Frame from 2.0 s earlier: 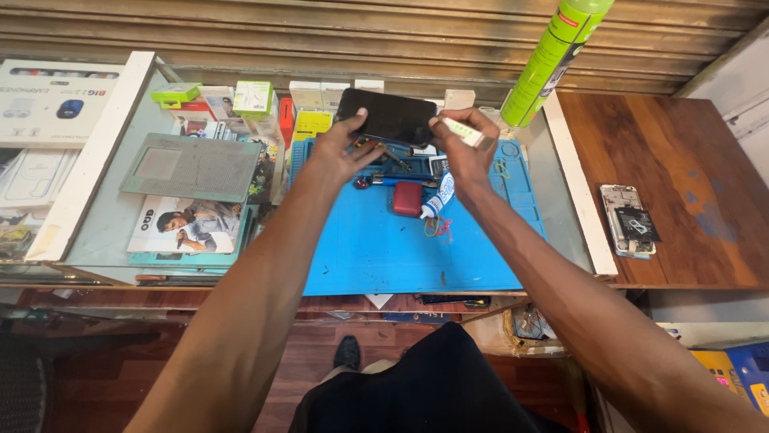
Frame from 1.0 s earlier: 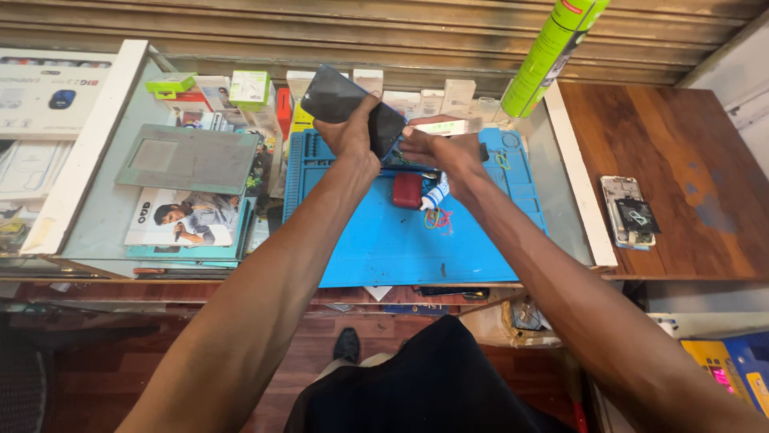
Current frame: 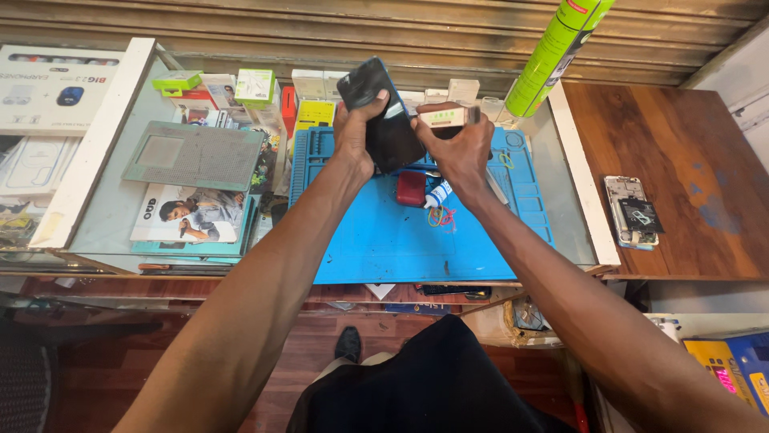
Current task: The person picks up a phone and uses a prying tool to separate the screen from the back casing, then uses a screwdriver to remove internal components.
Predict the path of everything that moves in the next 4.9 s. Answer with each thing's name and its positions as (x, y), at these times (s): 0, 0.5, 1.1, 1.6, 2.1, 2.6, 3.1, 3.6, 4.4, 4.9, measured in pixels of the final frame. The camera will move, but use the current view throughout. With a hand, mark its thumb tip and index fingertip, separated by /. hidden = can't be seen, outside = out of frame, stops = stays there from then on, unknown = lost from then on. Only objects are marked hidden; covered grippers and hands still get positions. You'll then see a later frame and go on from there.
black phone body with screen: (381, 115) (389, 124) (405, 153) (402, 152) (390, 157) (387, 158) (366, 151) (361, 148) (372, 151) (367, 151)
blue phone back casing: hidden hidden hidden hidden hidden (402, 156) (378, 148) (372, 144) (386, 143) (388, 145)
flat white prying tool: (446, 117) (441, 108) (453, 87) (466, 89) (477, 102) (449, 157) stops
left hand: (386, 92)/(378, 89) (399, 96)/(397, 97) (413, 115)/(415, 118) (427, 130)/(412, 111) (415, 142)/(399, 127) (407, 125)/(403, 133) (352, 109)/(375, 114) (342, 108)/(384, 121) (355, 106)/(385, 117) (356, 108)/(372, 111)
right hand: (415, 121)/(424, 112) (420, 118)/(426, 107) (421, 99)/(432, 88) (433, 98)/(441, 88) (447, 115)/(449, 111) (430, 171)/(447, 174) (383, 180)/(385, 156) (377, 188)/(385, 161) (393, 182)/(393, 163) (401, 172)/(396, 160)

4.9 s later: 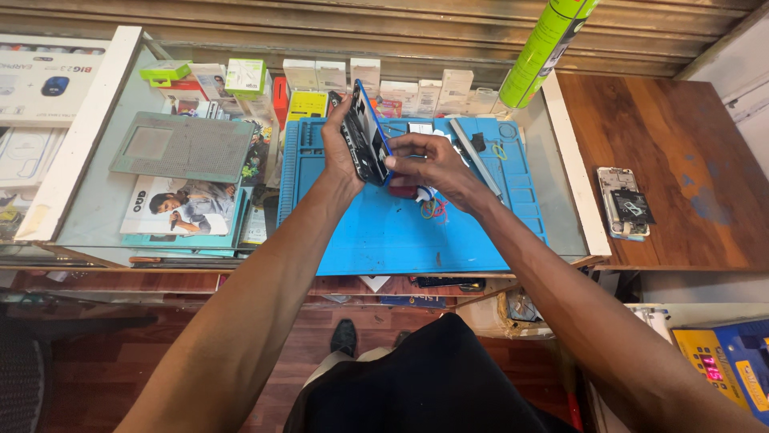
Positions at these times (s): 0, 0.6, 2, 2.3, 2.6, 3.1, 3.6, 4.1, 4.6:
black phone body with screen: (357, 142) (353, 144) (333, 159) (344, 158) (350, 150) (353, 197) (355, 192) (362, 202) (369, 206)
blue phone back casing: (373, 132) (391, 130) (381, 225) (369, 266) stops
gray pen-shaped screwdriver: (476, 159) (476, 159) (476, 159) (476, 159) (476, 159) (476, 159) (472, 154) (475, 158) (494, 130)
left hand: (345, 97)/(362, 100) (334, 109)/(360, 104) (287, 134)/(319, 125) (301, 127)/(328, 122) (309, 124)/(323, 112) (347, 114)/(383, 161) (373, 158)/(390, 162) (351, 140)/(379, 159) (342, 148)/(384, 158)
right hand: (391, 162)/(386, 151) (418, 146)/(410, 137) (397, 183)/(395, 179) (395, 182)/(397, 181) (380, 160)/(376, 156) (386, 181)/(370, 162) (457, 157)/(471, 140) (470, 178)/(482, 150) (496, 132)/(477, 128)

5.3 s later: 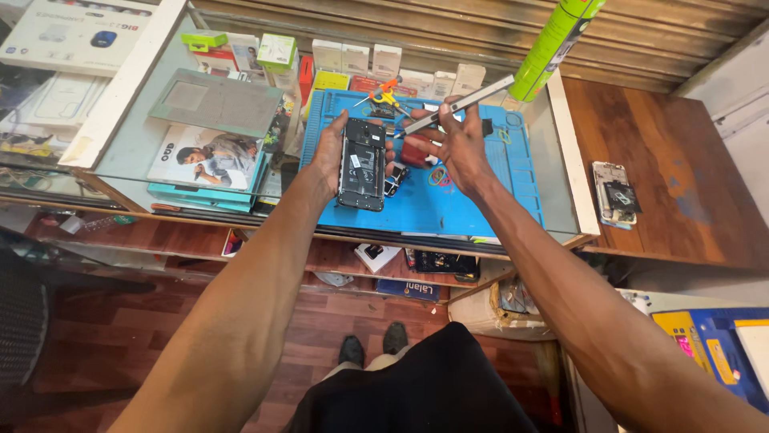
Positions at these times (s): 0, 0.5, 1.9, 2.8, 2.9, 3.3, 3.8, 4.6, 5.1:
gray pen-shaped screwdriver: (458, 105) (437, 105) (444, 96) (443, 101) (444, 101) (444, 106) stops
left hand: (342, 110)/(381, 122) (343, 111)/(381, 126) (349, 108)/(384, 127) (346, 111)/(382, 133) (346, 111)/(382, 133) (344, 109)/(380, 133) (345, 106)/(379, 134) (395, 121)/(378, 150) (393, 125)/(372, 142)
right hand: (444, 105)/(446, 101) (425, 111)/(427, 106) (421, 108)/(427, 102) (420, 112)/(424, 100) (420, 111)/(423, 102) (418, 115)/(422, 106) (418, 118)/(420, 110) (422, 115)/(427, 107) (421, 112)/(426, 106)

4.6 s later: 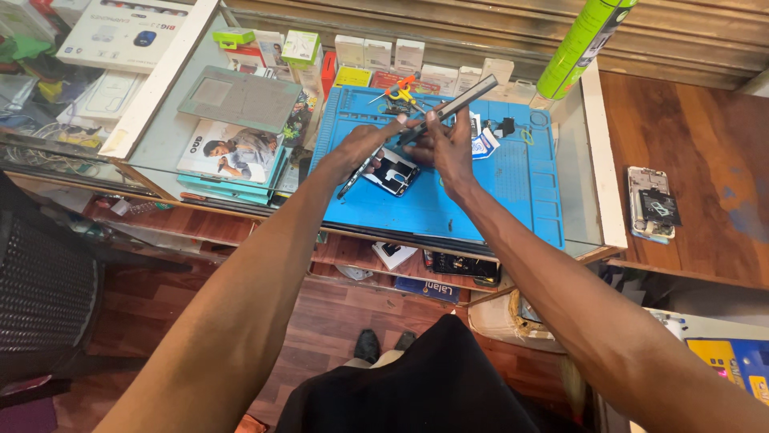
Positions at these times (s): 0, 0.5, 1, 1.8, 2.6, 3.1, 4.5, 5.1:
gray pen-shaped screwdriver: (448, 108) (448, 107) (446, 99) (443, 95) (439, 94) stops
left hand: (403, 119)/(389, 148) (402, 123)/(384, 139) (343, 103)/(383, 117) (355, 106)/(388, 119) (358, 105)/(392, 123) stops
right hand: (430, 113)/(436, 105) (429, 110)/(437, 103) (427, 101)/(435, 94) (424, 100)/(428, 92) (417, 101)/(423, 92) (415, 97)/(423, 86) (415, 97)/(422, 83) (415, 102)/(423, 95)

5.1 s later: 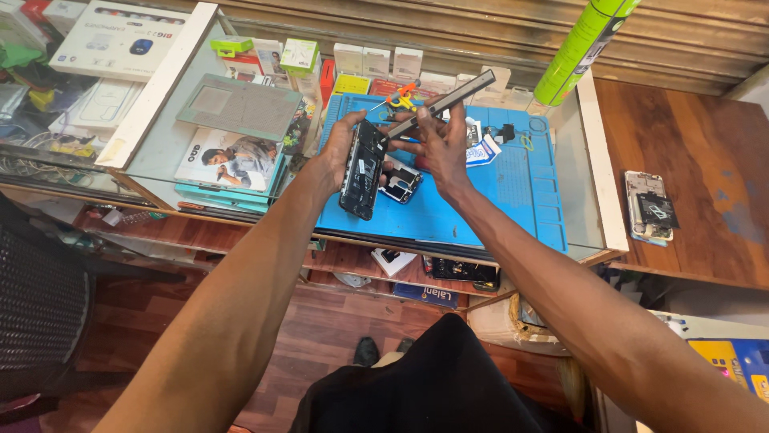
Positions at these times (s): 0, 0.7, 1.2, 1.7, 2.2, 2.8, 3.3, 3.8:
black phone body with screen: (363, 170) (350, 182) (362, 167) (363, 175) stops
left hand: (363, 109)/(392, 130) (399, 158)/(384, 147) (354, 105)/(386, 124) (361, 111)/(396, 134) (362, 112)/(399, 135) (362, 114)/(398, 138) stops

